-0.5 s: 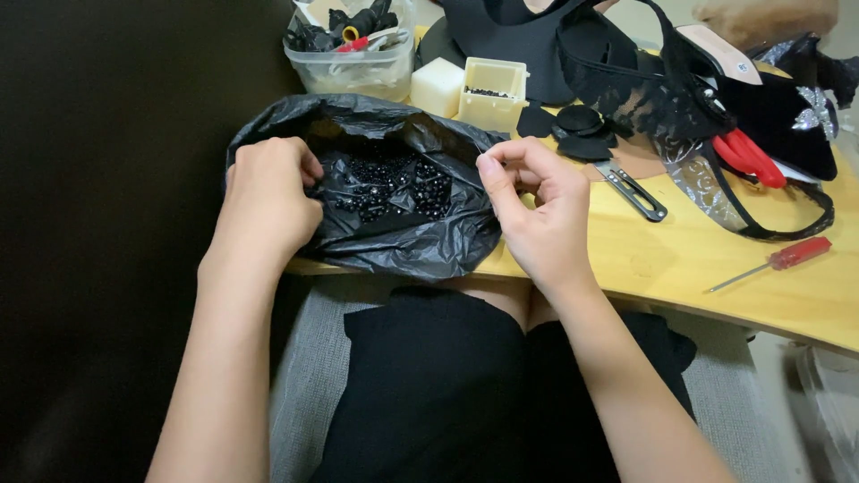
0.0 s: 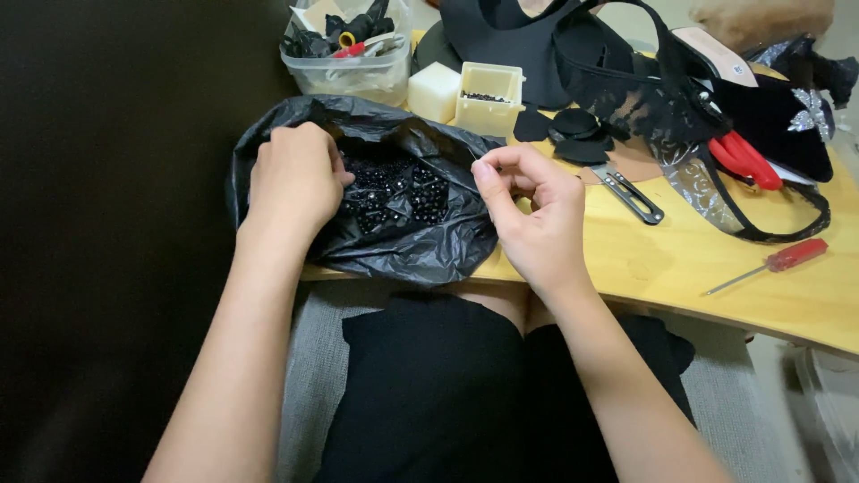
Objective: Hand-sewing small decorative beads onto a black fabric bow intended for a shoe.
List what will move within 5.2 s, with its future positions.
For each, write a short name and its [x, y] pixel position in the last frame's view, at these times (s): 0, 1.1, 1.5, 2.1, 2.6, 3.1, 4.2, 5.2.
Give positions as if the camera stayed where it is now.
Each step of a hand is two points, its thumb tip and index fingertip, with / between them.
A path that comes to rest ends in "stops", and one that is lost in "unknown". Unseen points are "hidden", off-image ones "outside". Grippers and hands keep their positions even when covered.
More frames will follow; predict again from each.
black fabric bow with rhinestone: hidden hidden hidden hidden hidden [540, 208] [511, 264] [524, 275]
sewing needle with thread: [474, 157] [467, 156] [465, 157] [476, 156] [485, 153] [598, 180] [572, 148] [548, 207]
small black bead: hidden [457, 143] [456, 143] [469, 151] hidden hidden hidden [540, 216]
left hand: [334, 173]/[334, 175] [458, 143]/[450, 137] [457, 143]/[450, 138] [469, 156]/[456, 145] [484, 180]/[472, 150] [519, 191]/[535, 195] [568, 172]/[565, 184] [540, 247]/[537, 232]
right hand: [480, 166]/[470, 170] [474, 171]/[459, 166] [474, 171]/[459, 168] [480, 158]/[493, 152] [489, 160]/[485, 160] [699, 113]/[685, 117] [583, 151]/[562, 154] [556, 216]/[554, 216]

